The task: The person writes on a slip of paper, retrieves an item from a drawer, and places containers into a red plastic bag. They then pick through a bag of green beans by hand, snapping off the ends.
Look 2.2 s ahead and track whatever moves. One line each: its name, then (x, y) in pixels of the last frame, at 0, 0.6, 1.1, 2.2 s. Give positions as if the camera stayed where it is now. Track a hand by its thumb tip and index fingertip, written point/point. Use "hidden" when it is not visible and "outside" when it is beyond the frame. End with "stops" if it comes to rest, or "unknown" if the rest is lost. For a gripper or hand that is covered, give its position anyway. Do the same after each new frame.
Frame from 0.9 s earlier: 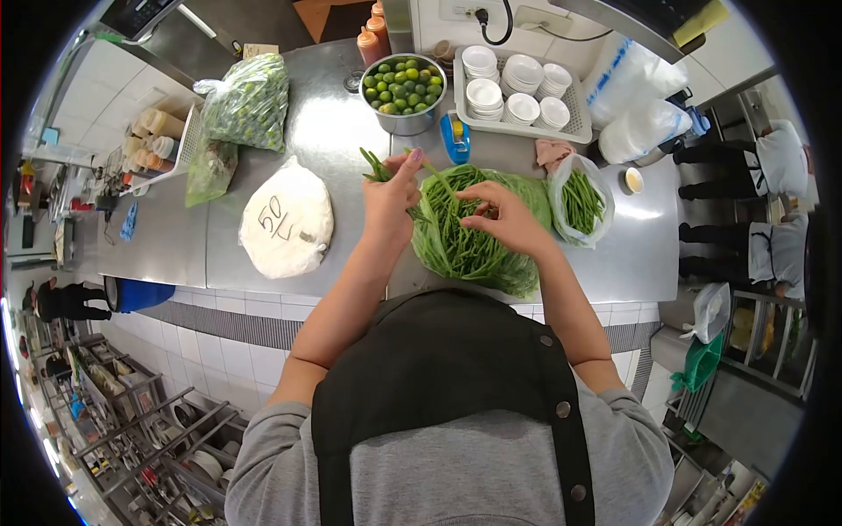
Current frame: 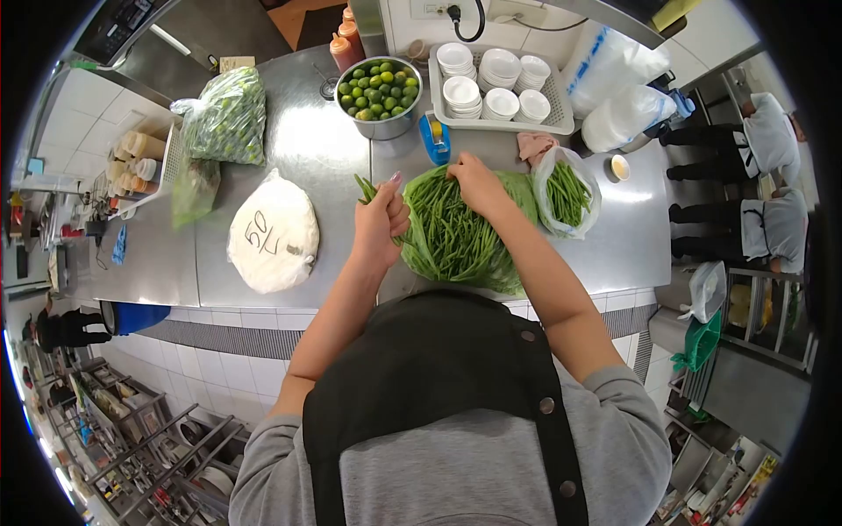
bunch of green beans: (372, 197) (433, 187) (400, 176) (360, 186)
left hand: (392, 177)/(384, 202) (448, 194)/(439, 190) (437, 169)/(434, 170) (373, 169)/(379, 173)
right hand: (460, 181)/(455, 177) (453, 186)/(458, 183) (463, 214)/(469, 202) (465, 233)/(464, 223)

